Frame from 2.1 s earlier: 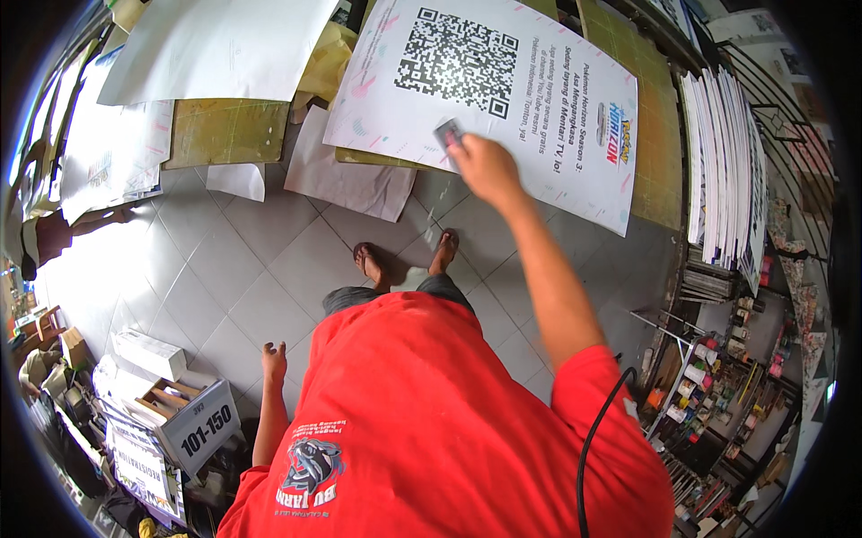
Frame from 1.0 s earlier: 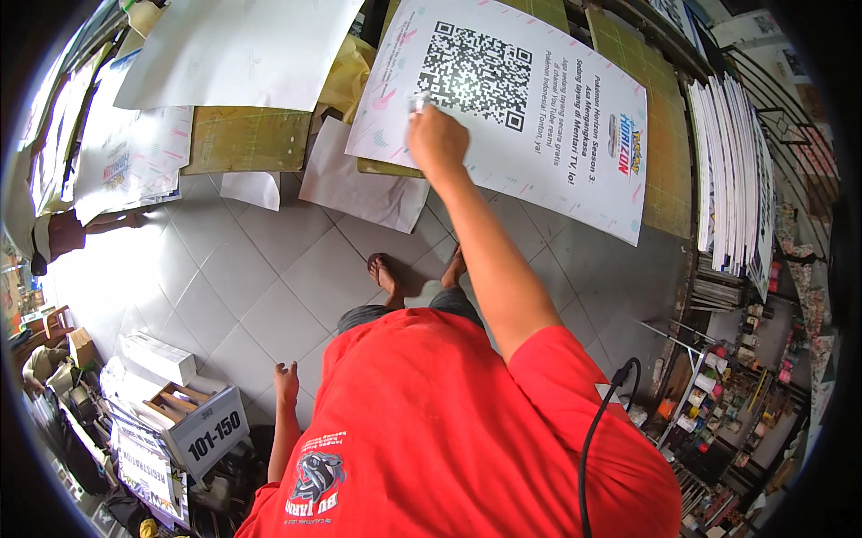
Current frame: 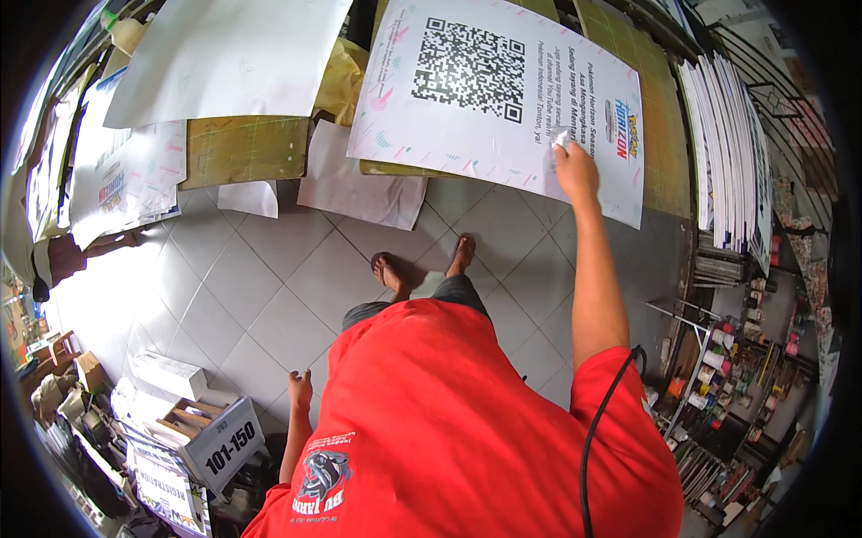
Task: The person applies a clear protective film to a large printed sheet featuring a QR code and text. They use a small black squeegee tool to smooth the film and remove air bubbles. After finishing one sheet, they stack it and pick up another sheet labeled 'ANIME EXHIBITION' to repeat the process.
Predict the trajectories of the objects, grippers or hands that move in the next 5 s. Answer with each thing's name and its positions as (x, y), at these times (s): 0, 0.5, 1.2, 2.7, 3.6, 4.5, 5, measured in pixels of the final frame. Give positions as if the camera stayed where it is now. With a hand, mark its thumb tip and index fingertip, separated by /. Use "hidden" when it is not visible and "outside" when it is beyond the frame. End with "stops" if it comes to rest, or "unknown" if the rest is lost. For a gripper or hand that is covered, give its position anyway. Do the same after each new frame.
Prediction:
small black squeegee: (563, 139) (531, 113) (460, 144) (482, 138) (585, 146) (458, 83) (541, 89)
left hand: (307, 369)/(295, 371) (295, 350)/(284, 351) (303, 360)/(290, 362) (296, 354)/(282, 353) (337, 276)/(320, 243) (408, 202)/(396, 162) (409, 192)/(399, 154)
right hand: (548, 139)/(552, 146) (514, 125)/(525, 133) (463, 157)/(479, 161) (478, 150)/(484, 162) (580, 153)/(582, 164) (453, 94)/(461, 105) (534, 93)/(539, 106)

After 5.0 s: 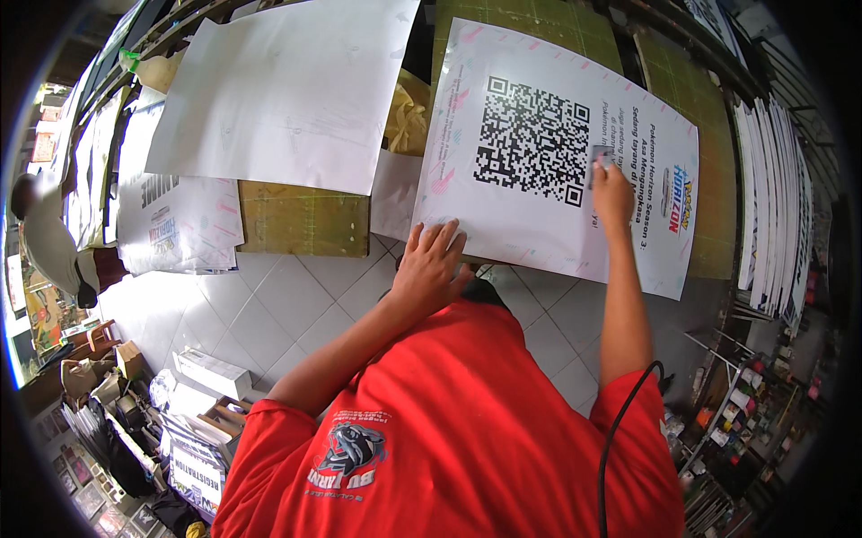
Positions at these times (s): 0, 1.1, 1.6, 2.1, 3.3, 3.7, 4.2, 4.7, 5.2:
small black squeegee: (602, 156) (538, 165) (593, 165) (607, 154) (547, 172) (560, 132) (576, 37) (568, 116) (555, 167)
left hand: (467, 274)/(460, 235) (458, 266)/(449, 223) (453, 255)/(453, 218) (452, 247)/(450, 214) (455, 249)/(451, 212) (492, 245)/(487, 202) (488, 250)/(484, 205) stops
right hand: (596, 163)/(599, 173) (533, 178)/(533, 191) (586, 171)/(580, 186) (599, 161)/(598, 174) (551, 184)/(566, 190) (568, 142)/(581, 143) (583, 44)/(590, 48) (575, 126)/(587, 129) (563, 181)/(567, 182)

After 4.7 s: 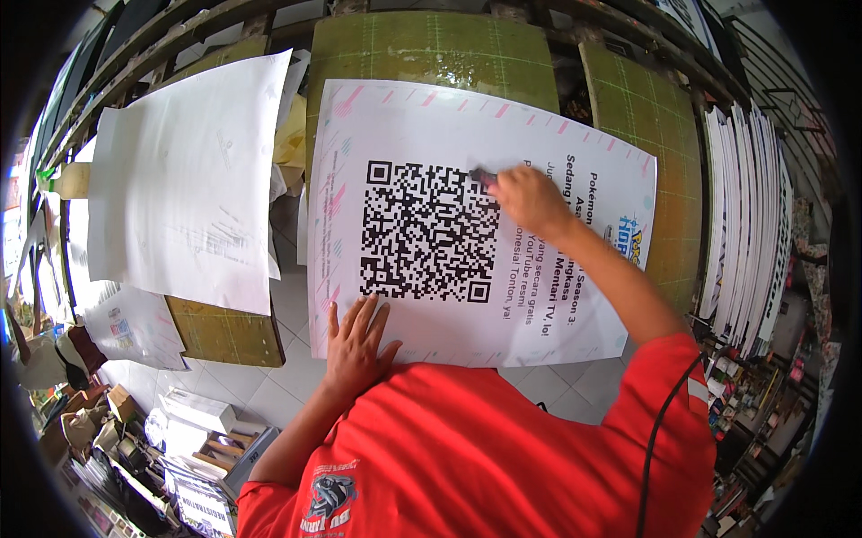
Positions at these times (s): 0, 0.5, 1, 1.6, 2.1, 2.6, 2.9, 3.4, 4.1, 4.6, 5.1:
small black squeegee: (483, 178) (462, 253) (420, 88) (370, 110) (368, 233) (401, 190) (464, 223) (478, 252) (480, 195) (600, 134) (562, 141)
right hand: (491, 191)/(507, 191) (471, 270)/(476, 270) (434, 98)/(446, 92) (383, 120)/(399, 117) (384, 237)/(398, 232) (416, 205)/(424, 201) (478, 234)/(493, 238) (487, 264)/(497, 262) (494, 207)/(502, 209) (597, 144)/(603, 152) (557, 150)/(563, 162)

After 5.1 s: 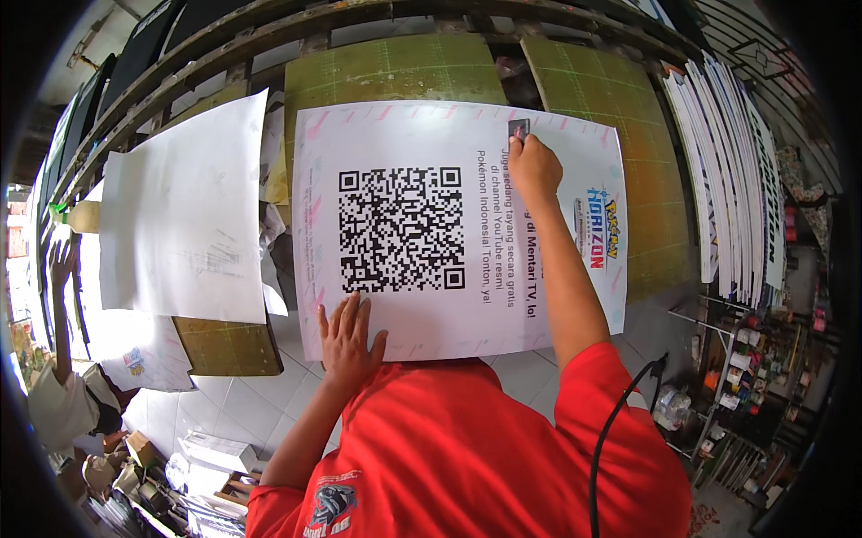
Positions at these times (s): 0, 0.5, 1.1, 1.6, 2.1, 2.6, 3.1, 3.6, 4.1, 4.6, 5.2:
small black squeegee: (519, 130) (444, 125) (372, 124) (324, 142) (341, 149) (371, 144) (362, 141) (342, 277) (353, 223) (356, 226) (325, 279)
printed sheet with QR code: (457, 226) (457, 226) (457, 226) (457, 226) (457, 226) (457, 226) (457, 226) (457, 226) (457, 226) (438, 218) (436, 223)
left hand: (381, 333)/(365, 302) (389, 329)/(371, 298) (399, 326)/(380, 294) (398, 325)/(379, 293) unknown
right hand: (514, 139)/(524, 151) (440, 137)/(455, 145) (367, 135)/(389, 136) (326, 153)/(345, 148) (344, 162)/(363, 158) (373, 157)/(394, 156) (368, 155)/(391, 152) (354, 287)/(369, 273) (361, 240)/(383, 225) (363, 238)/(385, 225) (334, 276)/(335, 265)

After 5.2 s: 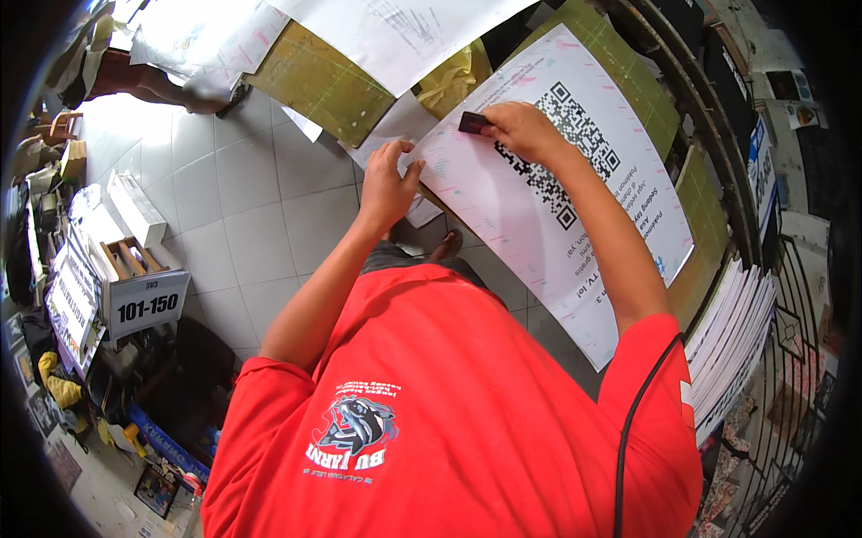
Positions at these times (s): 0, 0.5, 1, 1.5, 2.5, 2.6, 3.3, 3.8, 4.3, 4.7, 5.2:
small black squeegee: (474, 124) (555, 129) (548, 145) (580, 218) (554, 144) (530, 131) (513, 131) (526, 127) (486, 146) (532, 114) (491, 125)
printed sheet with QR code: (567, 176) (567, 181) (567, 180) (572, 183) (584, 182) (583, 181) (580, 184) (578, 180) (577, 181) (576, 186) (573, 179)
left hand: (420, 162)/(410, 150) (415, 159)/(401, 149) (414, 161)/(401, 155) (410, 162)/(400, 165) (448, 148)/(433, 147) (447, 148)/(430, 150) (446, 143)/(431, 148) (443, 143)/(429, 146) (445, 140)/(431, 151) (447, 140)/(432, 150) (448, 140)/(442, 151)
right hand: (487, 128)/(492, 124) (552, 143)/(564, 150) (544, 159)/(555, 170) (568, 221)/(569, 232) (545, 150)/(553, 172) (524, 142)/(538, 161) (505, 144)/(518, 164) (520, 139)/(533, 159) (482, 163)/(501, 170) (531, 124)/(540, 127) (494, 128)/(505, 124)

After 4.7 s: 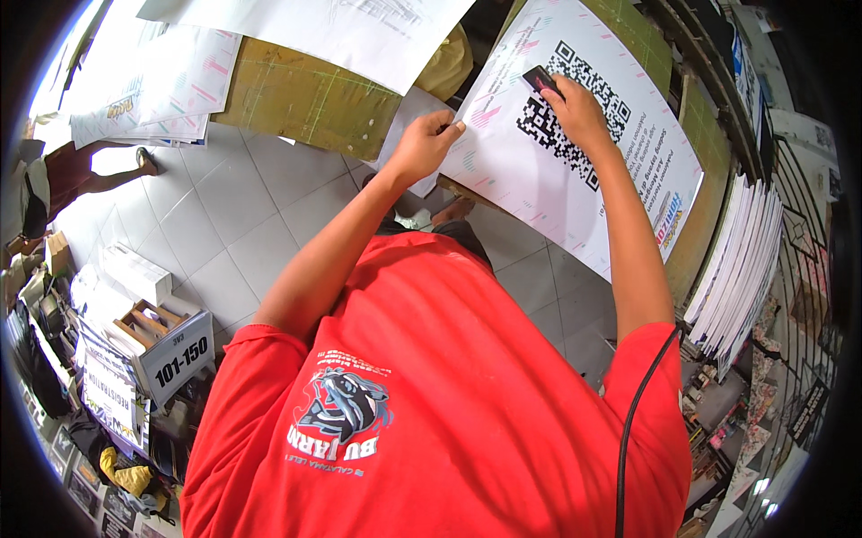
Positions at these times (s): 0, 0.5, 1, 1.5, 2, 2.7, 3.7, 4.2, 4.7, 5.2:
small black squeegee: (539, 79) (503, 101) (486, 128) (525, 83) (490, 151) (458, 196) (448, 183) (549, 47) (455, 173) (476, 125)
printed sheet with QR code: (589, 139) (582, 133) (582, 145) (586, 135) (586, 144) (583, 144) (587, 150) (588, 158) stops
left hand: (461, 126)/(446, 138) (462, 125)/(455, 136) (461, 120)/(456, 135) (460, 123)/(455, 137) (459, 122)/(454, 138) (460, 123)/(459, 137) (443, 119)/(437, 135) (450, 253)/(432, 235) (444, 232)/(425, 206) (400, 295)/(379, 281)
right hand: (542, 91)/(548, 90) (507, 103)/(516, 96) (490, 136)/(502, 127) (517, 98)/(527, 95) (492, 156)/(507, 149) (470, 185)/(485, 177) (461, 184)/(477, 175) (549, 52)/(562, 56) (473, 162)/(490, 153) (470, 133)/(492, 128)

